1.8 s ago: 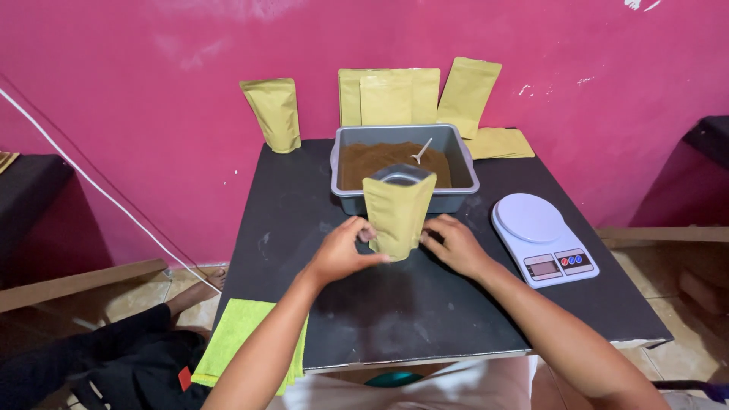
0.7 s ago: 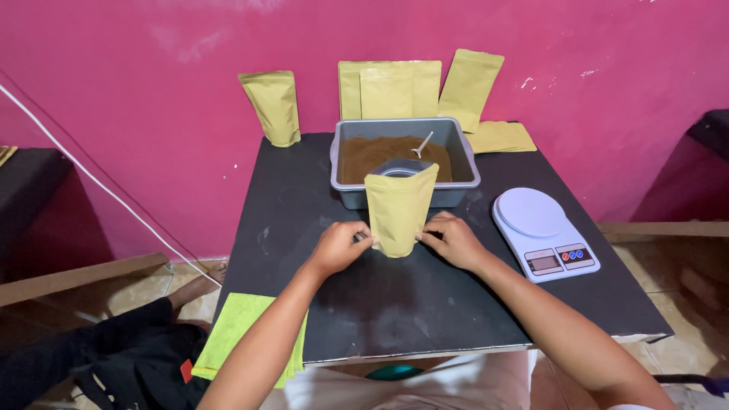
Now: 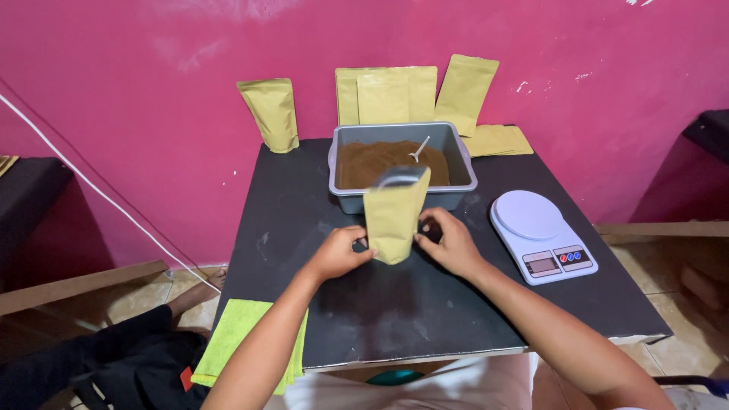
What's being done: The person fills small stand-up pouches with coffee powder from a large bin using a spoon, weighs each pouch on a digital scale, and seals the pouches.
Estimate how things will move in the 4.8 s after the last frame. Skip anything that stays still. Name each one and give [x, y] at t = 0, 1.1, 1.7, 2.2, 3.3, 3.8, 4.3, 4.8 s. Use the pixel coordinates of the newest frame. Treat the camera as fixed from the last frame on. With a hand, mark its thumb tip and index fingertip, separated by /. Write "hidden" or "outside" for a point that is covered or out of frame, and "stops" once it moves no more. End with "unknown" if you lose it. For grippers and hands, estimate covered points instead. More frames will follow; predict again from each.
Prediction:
left hand: [374, 256]/[370, 248] [372, 235]/[369, 237] [371, 245]/[362, 248] [392, 277]/[373, 231] [370, 228]/[369, 227] [366, 245]/[353, 234] [380, 256]/[371, 222] [367, 243]/[365, 239]
right hand: [418, 241]/[419, 220] [420, 229]/[422, 235] [418, 242]/[424, 240] [406, 273]/[394, 249] [425, 223]/[423, 227] [416, 242]/[420, 236] [405, 254]/[405, 246] [415, 242]/[414, 238]

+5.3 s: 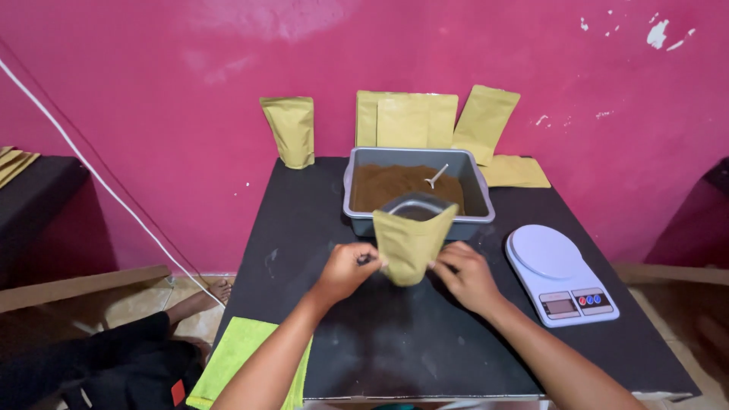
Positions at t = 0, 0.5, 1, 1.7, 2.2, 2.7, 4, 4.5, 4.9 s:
yellow stand-up pouch: [410, 243] [404, 238] [406, 241] [395, 250] [403, 246] [411, 243] [414, 241] [405, 244] [406, 244]
white digital kitchen scale: [558, 274] [558, 274] [558, 274] [558, 274] [558, 274] [558, 274] [558, 274] [558, 274] [544, 260]
left hand: [381, 266]/[379, 262] [379, 263]/[377, 261] [376, 270]/[377, 265] [382, 292]/[392, 250] [382, 282]/[384, 263] [379, 263]/[377, 259] [380, 264]/[377, 261] [380, 280]/[376, 278] [381, 277]/[377, 278]
right hand: [431, 263]/[433, 267] [430, 255]/[433, 261] [423, 273]/[424, 272] [409, 297]/[402, 290] [423, 279]/[422, 259] [431, 262]/[433, 261] [427, 265]/[429, 264] [491, 278]/[511, 247] [525, 287]/[564, 254]

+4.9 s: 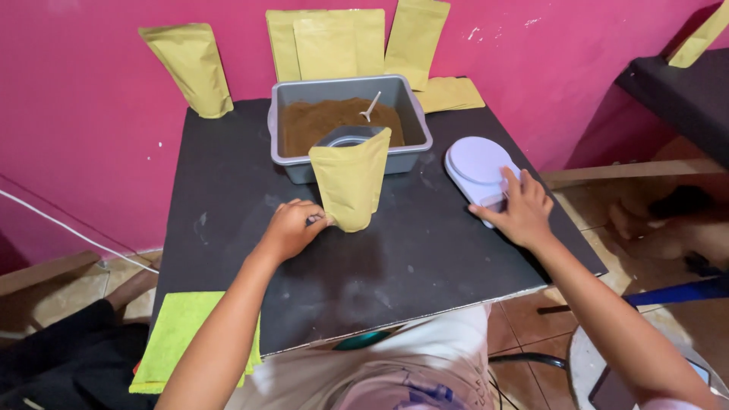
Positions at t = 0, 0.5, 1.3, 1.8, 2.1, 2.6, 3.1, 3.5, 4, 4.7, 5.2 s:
yellow stand-up pouch: [350, 182] [350, 182] [351, 180] [325, 189] [301, 195] [247, 185] [239, 168] [245, 179] [277, 172] [282, 179] [280, 179]
white digital kitchen scale: [487, 178] [472, 151] [469, 158] stops
gray bin of coffee powder: [349, 124] [349, 124] [349, 124] [349, 124] [349, 124] [344, 132] [347, 171] stops
white plastic spoon: [370, 107] [370, 107] [370, 107] [370, 107] [370, 107] [370, 107] [370, 107] [369, 140] [345, 162] [359, 114] [301, 142]
left hand: [328, 221]/[324, 223] [326, 222]/[323, 222] [327, 222]/[324, 223] [329, 199]/[300, 169] [340, 207]/[244, 165] [279, 193]/[191, 156] [273, 179]/[193, 132] [266, 187]/[222, 135] [307, 199]/[254, 135] [310, 205]/[268, 142] [307, 203]/[264, 140]
right hand: [471, 207]/[505, 170] [462, 202]/[491, 165] [477, 199]/[467, 196] [357, 241]/[347, 210] [357, 187]/[351, 181] [345, 168]/[355, 161] [387, 159]/[401, 117] [372, 124]/[378, 133] [355, 145]/[352, 155] [394, 78]/[384, 87] [318, 132]/[313, 141]

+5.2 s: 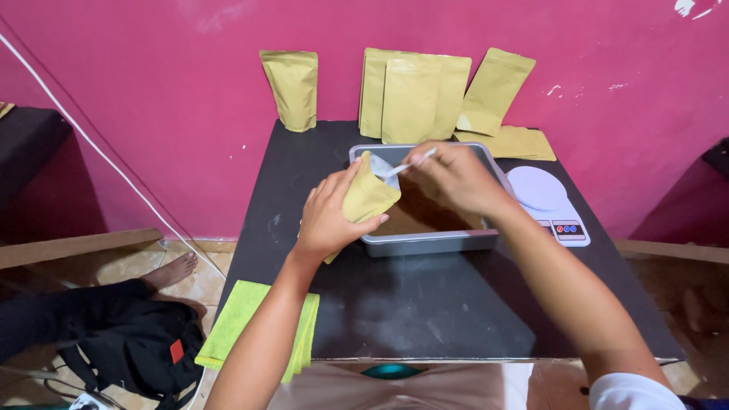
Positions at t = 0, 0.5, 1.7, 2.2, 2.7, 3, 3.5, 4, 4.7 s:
white plastic spoon: [407, 165] [462, 191] [440, 180] [456, 138] [414, 162] [473, 171] [414, 201] [446, 174] [399, 163]
right hand: [415, 160]/[407, 167] [478, 162]/[473, 173] [461, 163]/[452, 170] [493, 114]/[481, 121] [431, 156]/[422, 156] [496, 146]/[489, 157] [418, 189]/[414, 196] [468, 154]/[460, 162] [409, 166]/[402, 161]

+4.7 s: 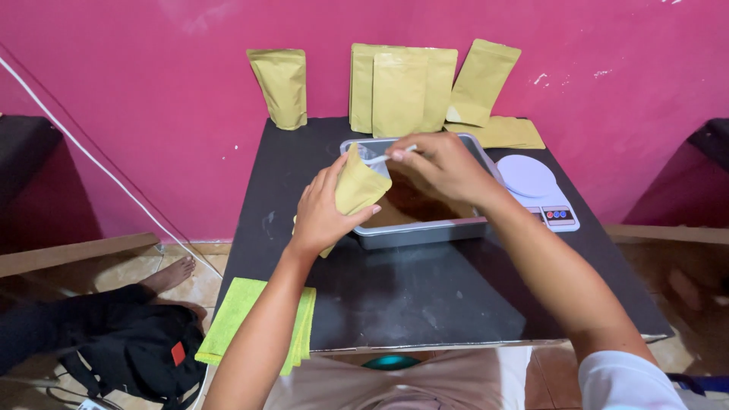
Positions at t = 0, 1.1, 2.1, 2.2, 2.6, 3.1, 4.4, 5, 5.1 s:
yellow stand-up pouch: [358, 188] [325, 177] [397, 200] [398, 201] [412, 199] [413, 198] [416, 199] [408, 210] [407, 208]
gray bin of coffee powder: [420, 189] [423, 189] [421, 149] stops
white plastic spoon: [387, 157] [389, 139] stops
left hand: [377, 212]/[345, 155] [356, 182]/[298, 145] [375, 244]/[378, 213] [365, 232]/[366, 223] [379, 232]/[378, 228] [385, 238]/[380, 221] [380, 230]/[379, 229] [393, 260]/[396, 218] [408, 267]/[397, 218]
right hand: [397, 160]/[390, 155] [407, 247]/[407, 211] [414, 230]/[410, 224] [414, 232]/[414, 226] [430, 223]/[430, 228] [427, 244]/[425, 230] [434, 230]/[435, 229] [429, 261]/[408, 253] [427, 267]/[408, 264]

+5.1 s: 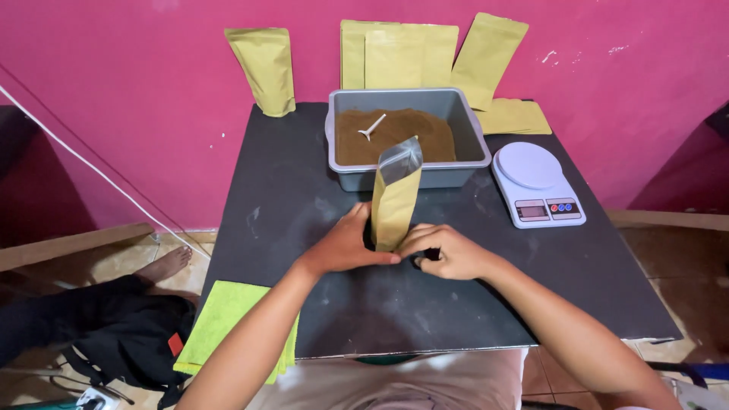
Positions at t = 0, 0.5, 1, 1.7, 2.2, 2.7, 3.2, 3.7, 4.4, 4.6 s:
yellow stand-up pouch: [395, 199] [401, 199] [410, 189] [399, 189] [414, 192] [406, 194] [398, 197] [409, 191] [413, 190] [407, 192]
left hand: [397, 263]/[387, 209] [369, 233]/[367, 232] [376, 215]/[375, 214] [388, 241]/[380, 198] [380, 223]/[376, 222] [373, 228]/[370, 228] [406, 250]/[389, 218] [381, 236]/[373, 220] [377, 220]/[375, 219] [370, 223]/[371, 224]
right hand: [418, 261]/[398, 260] [424, 228]/[424, 227] [431, 205]/[434, 206] [431, 222]/[423, 217] [427, 217]/[423, 216] [424, 223]/[426, 224] [404, 175]/[410, 172] [451, 202]/[448, 181] [430, 215]/[433, 214] [428, 231]/[430, 226]

